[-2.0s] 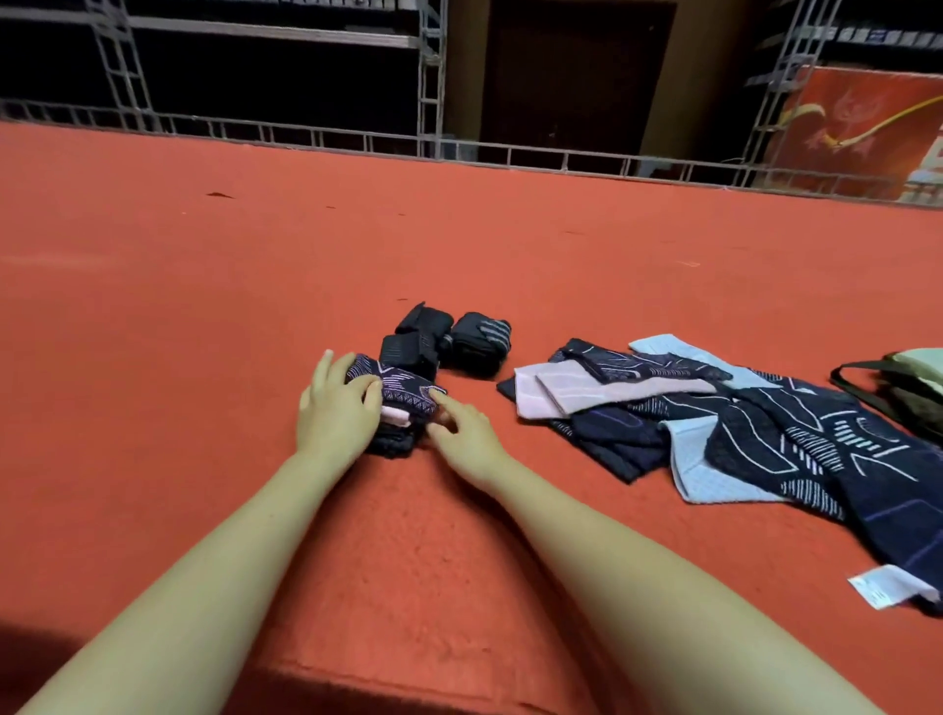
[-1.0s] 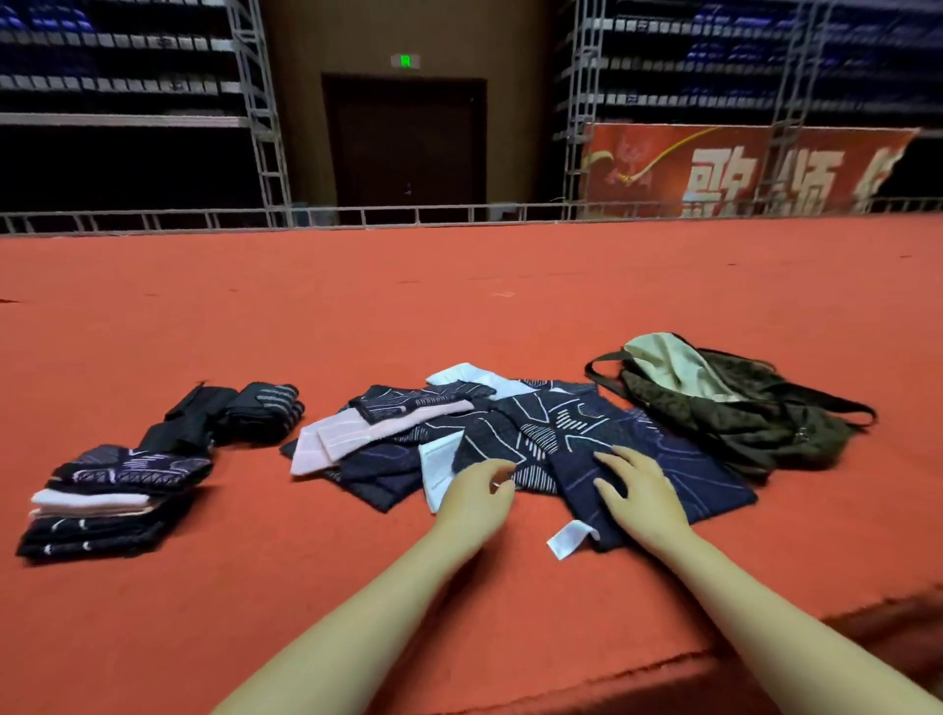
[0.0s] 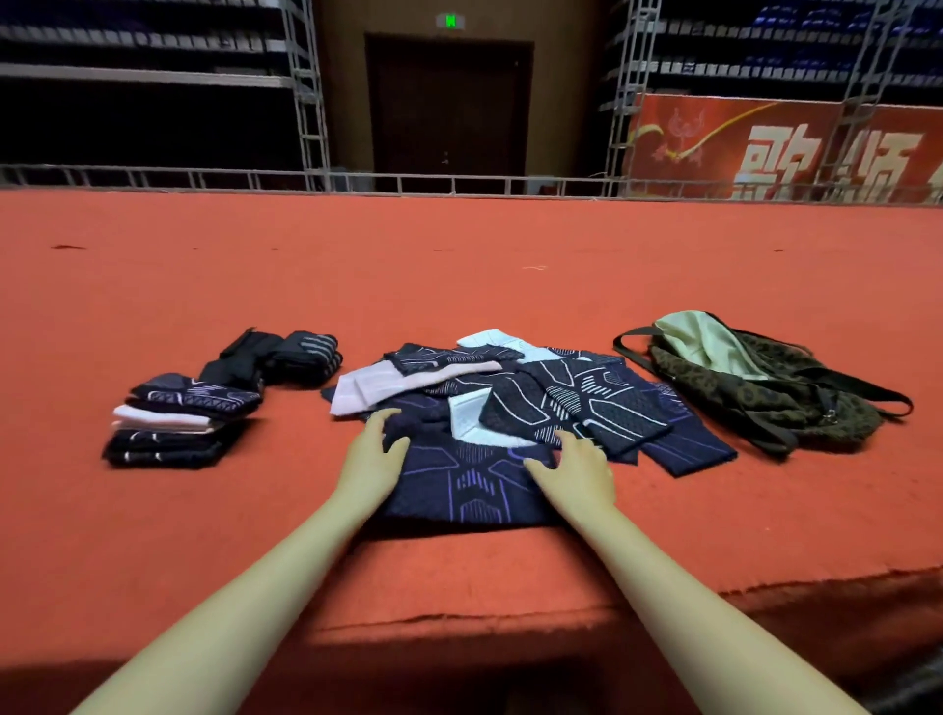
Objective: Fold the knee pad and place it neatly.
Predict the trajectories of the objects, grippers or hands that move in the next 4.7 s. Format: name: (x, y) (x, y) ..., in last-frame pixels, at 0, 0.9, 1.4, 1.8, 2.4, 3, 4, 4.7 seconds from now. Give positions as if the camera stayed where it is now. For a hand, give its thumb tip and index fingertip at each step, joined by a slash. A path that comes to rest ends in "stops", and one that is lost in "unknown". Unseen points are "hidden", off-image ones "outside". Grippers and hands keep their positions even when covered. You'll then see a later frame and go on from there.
navy knee pad with white tag: (469, 481) (454, 486) (437, 486) (430, 490) (468, 479) (434, 488) (447, 483) (393, 489)
left hand: (402, 442)/(399, 415) (365, 456)/(369, 416) (373, 469)/(384, 449) (399, 468)/(403, 450) (437, 487)/(443, 468) (401, 475)/(411, 465) (438, 491)/(447, 484) (365, 464)/(352, 450)
right hand: (529, 456)/(558, 430) (518, 466)/(524, 443) (482, 433)/(476, 431) (434, 485)/(442, 460) (531, 475)/(542, 444) (454, 471)/(453, 451) (469, 482)/(470, 444) (402, 507)/(385, 490)

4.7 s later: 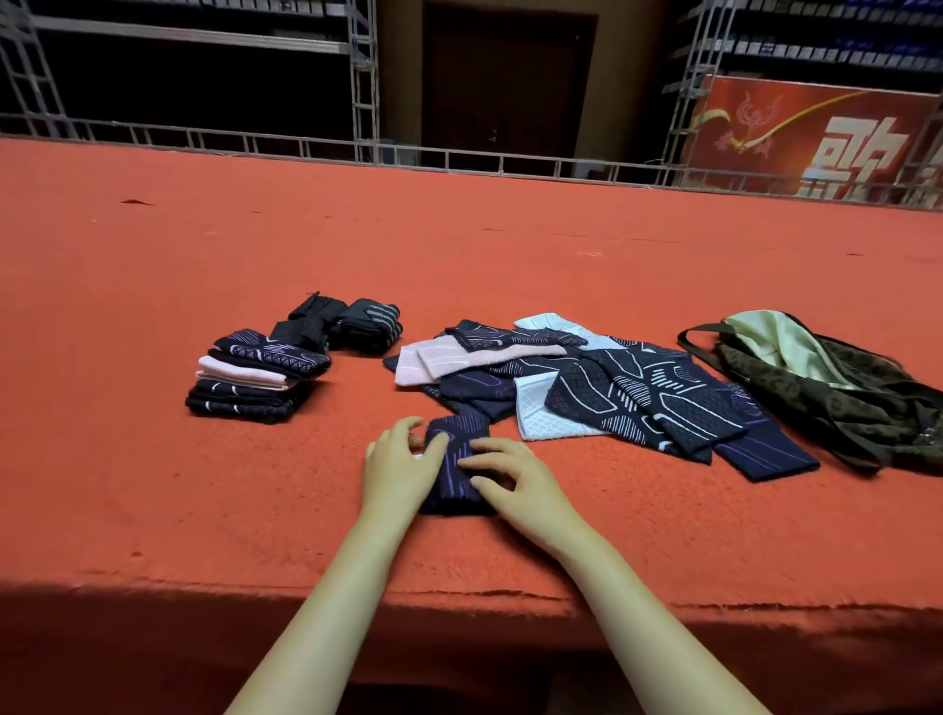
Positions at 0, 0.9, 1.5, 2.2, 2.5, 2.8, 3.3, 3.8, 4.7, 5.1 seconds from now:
navy knee pad with white tag: (457, 463) (422, 447) (273, 311) (257, 341) (264, 334) (247, 335) stops
black knee pad with white lines: (601, 401) (601, 401) (601, 401) (601, 401) (601, 401) (601, 401) (578, 387) (580, 394) (559, 429) (552, 425)
left hand: (436, 436)/(422, 421) (399, 417)/(367, 378) (232, 292)/(220, 272) (219, 327)/(206, 311) (235, 333)/(232, 309) (373, 361)/(383, 340) (557, 401)/(559, 368) (566, 368)/(579, 358) (507, 373)/(502, 351) (530, 394)/(545, 383)
right hand: (474, 481)/(458, 463) (438, 448)/(421, 409) (292, 320)/(290, 311) (286, 334)/(284, 350) (369, 342)/(377, 335) (533, 380)/(538, 363) (597, 413)/(592, 407) (602, 404)/(593, 381) (628, 413)/(630, 396) (571, 414)/(567, 399)

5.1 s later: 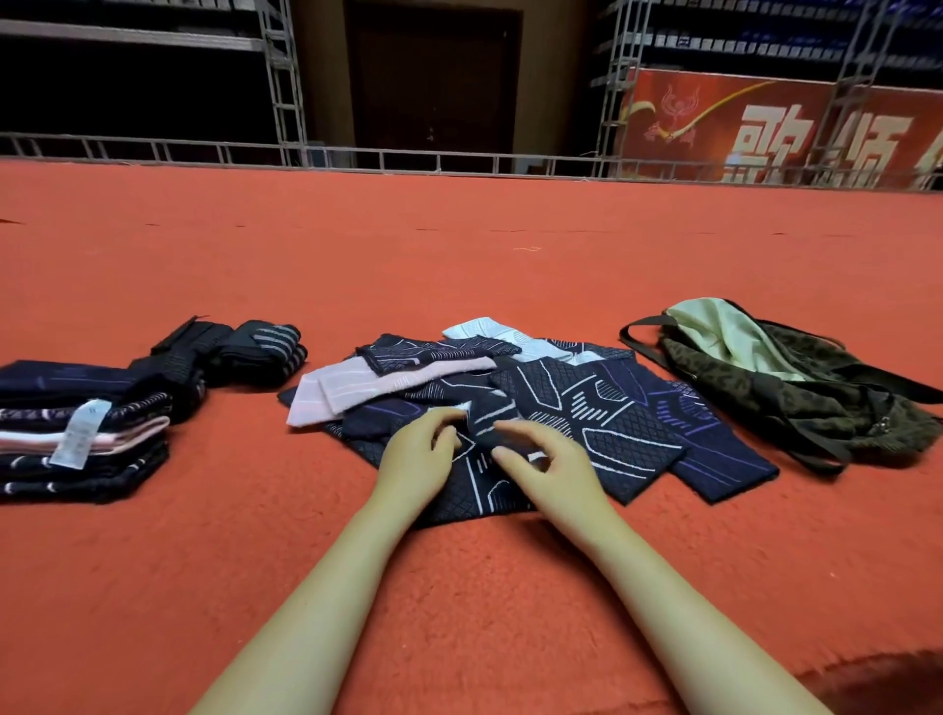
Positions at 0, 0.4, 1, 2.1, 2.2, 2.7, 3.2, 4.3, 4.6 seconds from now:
black knee pad with white lines: (477, 460) (479, 461) (501, 450) (465, 465) (466, 475) (217, 485) (4, 557) (61, 541) (61, 541)
pale blue knee pad: (478, 447) (478, 447) (478, 447) (478, 447) (478, 447) (478, 447) (478, 447) (478, 443) (475, 421)
left hand: (449, 425)/(467, 409) (468, 447)/(468, 390) (506, 460)/(493, 400) (446, 439)/(447, 403) (437, 445)/(440, 403) (168, 474)/(171, 430) outside (447, 410)/(433, 388) (449, 379)/(461, 350)
right hand: (495, 449)/(489, 430) (499, 474)/(488, 440) (535, 439)/(536, 399) (486, 486)/(476, 432) (491, 484)/(470, 437) (264, 494)/(294, 442) (92, 541)/(116, 485) (497, 438)/(495, 416) (506, 403)/(501, 380)

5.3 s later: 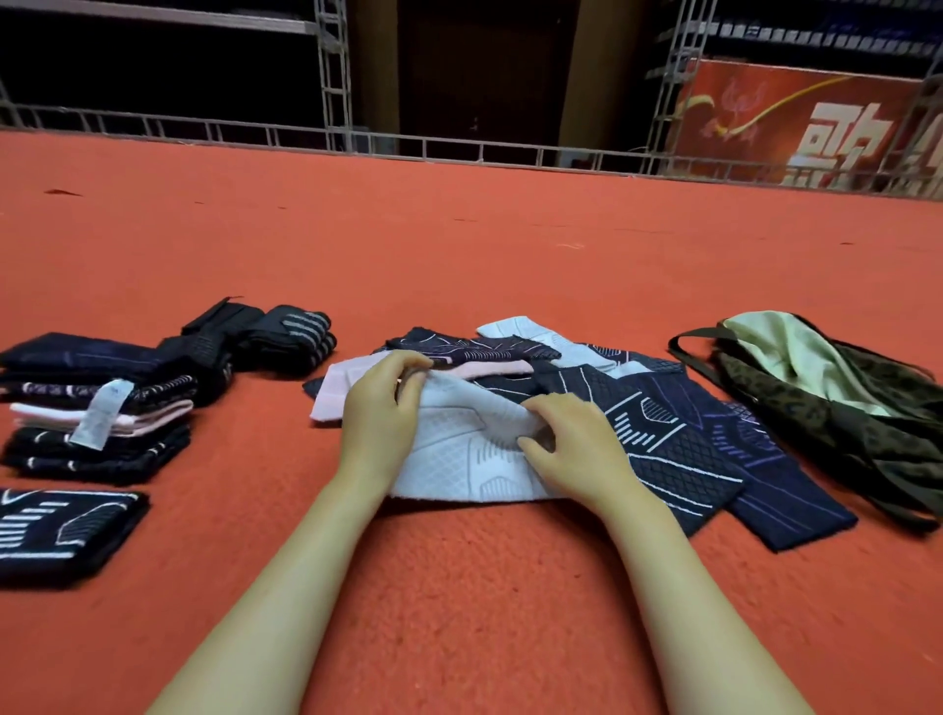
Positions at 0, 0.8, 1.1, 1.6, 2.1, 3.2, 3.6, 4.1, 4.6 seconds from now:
pale blue knee pad: (471, 442) (483, 436) (487, 438) (464, 443) (473, 441) (464, 461) (456, 457) (132, 464) (42, 519)
left hand: (416, 374)/(429, 366) (392, 402)/(399, 379) (441, 423)/(455, 403) (440, 412)/(450, 393) (469, 440)/(475, 414) (432, 421)/(433, 385) (424, 422)/(432, 393) (62, 456)/(61, 393) (24, 491)/(47, 492)
right hand: (521, 442)/(519, 422) (567, 418)/(555, 400) (550, 404)/(536, 376) (482, 448)/(468, 438) (506, 447)/(504, 397) (458, 465)/(469, 411) (465, 461)/(466, 415) (180, 485)/(183, 478) (171, 486)/(195, 463)

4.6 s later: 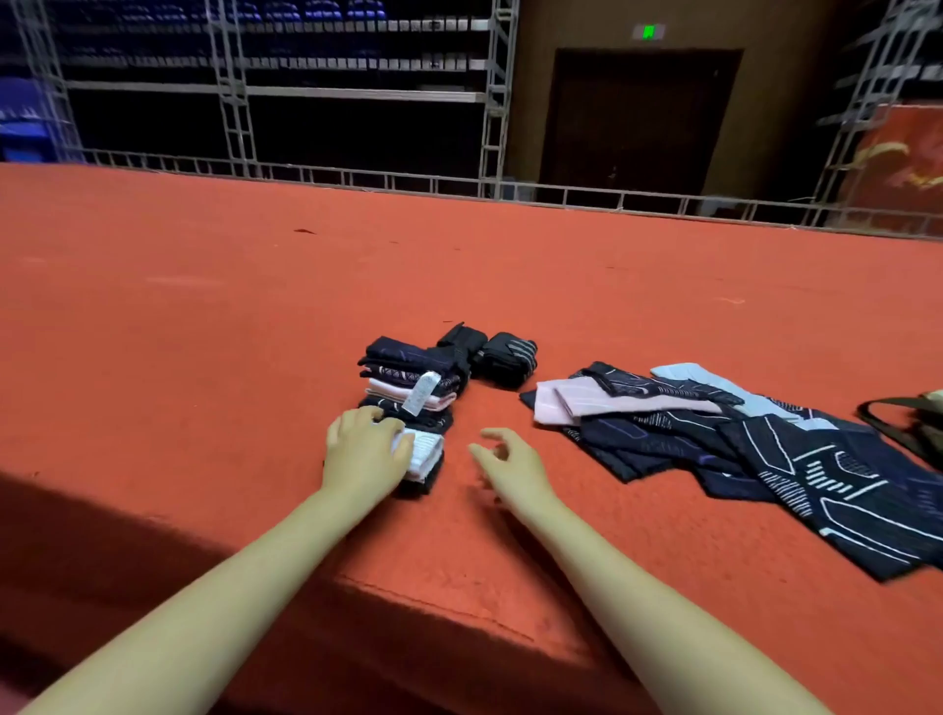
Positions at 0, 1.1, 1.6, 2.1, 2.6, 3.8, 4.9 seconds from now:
pale blue knee pad: (405, 451) (386, 456) stops
black knee pad with white lines: (828, 489) (739, 464) (729, 443) (722, 497) (719, 503) (705, 504) (686, 506)
left hand: (407, 431)/(399, 436) (715, 459)/(721, 423) (670, 412)/(683, 398) (671, 429)/(671, 410) (661, 454)/(654, 411) (715, 498)/(719, 462) (699, 444)/(689, 432)
right hand: (469, 447)/(475, 436) (783, 478)/(762, 465) (808, 493)/(801, 456) (817, 480)/(840, 448) (814, 506)/(834, 472) (746, 502)/(757, 466) (715, 516)/(721, 471)

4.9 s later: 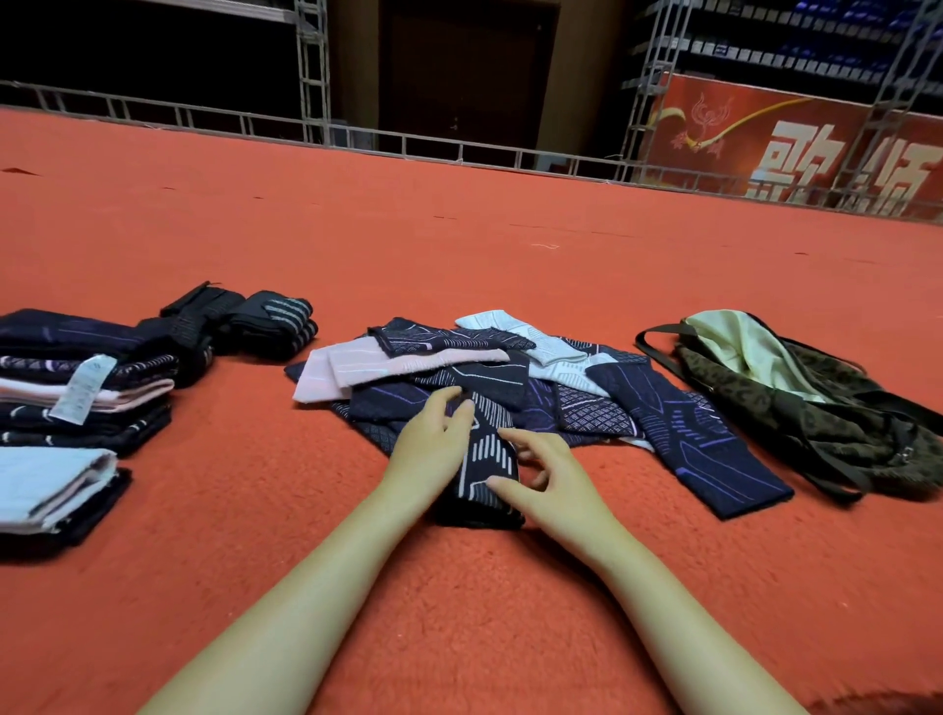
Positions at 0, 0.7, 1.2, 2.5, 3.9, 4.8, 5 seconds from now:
black knee pad with white lines: (483, 464) (486, 480) (485, 458) (94, 441) stops
navy knee pad with purple lines: (693, 435) (693, 435) (693, 435) (693, 435) (564, 440) (525, 452) (543, 452)
left hand: (471, 402)/(467, 388) (477, 407)/(473, 381) (442, 440)/(446, 409) (354, 429)/(377, 416) (482, 379)/(489, 366) (464, 387)/(465, 366) (516, 420)/(519, 399)
right hand: (486, 481)/(493, 429) (505, 486)/(479, 431) (505, 466)/(503, 433) (530, 454)/(527, 435) (619, 388)/(603, 367) (591, 463)/(623, 407) (609, 446)/(626, 407)

